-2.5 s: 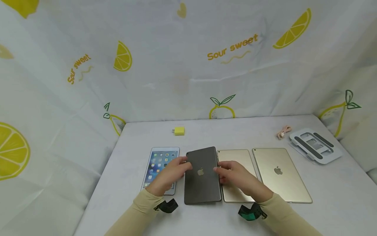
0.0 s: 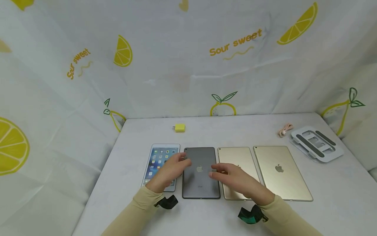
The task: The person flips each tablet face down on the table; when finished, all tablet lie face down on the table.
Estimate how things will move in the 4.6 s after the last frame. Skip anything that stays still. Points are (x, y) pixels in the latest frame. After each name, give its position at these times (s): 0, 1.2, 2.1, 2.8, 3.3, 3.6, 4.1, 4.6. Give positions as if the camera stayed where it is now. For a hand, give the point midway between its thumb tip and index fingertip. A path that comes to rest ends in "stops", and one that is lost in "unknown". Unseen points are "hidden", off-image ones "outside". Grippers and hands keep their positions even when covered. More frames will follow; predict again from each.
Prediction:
small gold tablet with white front: (162, 167) (160, 167) (161, 167) (160, 164) (162, 161) (164, 160) (168, 159) (172, 159)
left hand: (193, 158) (152, 161) (153, 161) (151, 155) (154, 150) (160, 147) (166, 146) (173, 149)
right hand: (214, 172) (172, 164) (172, 165) (173, 164) (173, 161) (174, 159) (175, 155) (176, 151)

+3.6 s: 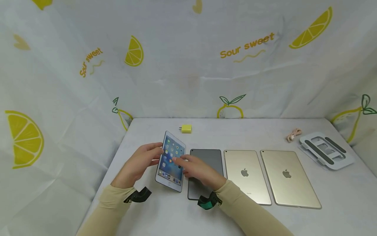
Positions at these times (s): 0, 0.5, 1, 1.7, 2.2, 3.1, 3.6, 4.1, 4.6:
small gold tablet with white front: (171, 161) (175, 160) (179, 160) (183, 160) (190, 162) (187, 165) (186, 166) (182, 168) (176, 170)
left hand: (167, 147) (174, 146) (181, 150) (184, 150) (187, 153) (184, 152) (182, 154) (178, 153) (168, 153)
right hand: (181, 159) (182, 156) (183, 152) (189, 148) (200, 148) (200, 153) (199, 155) (198, 159) (194, 164)

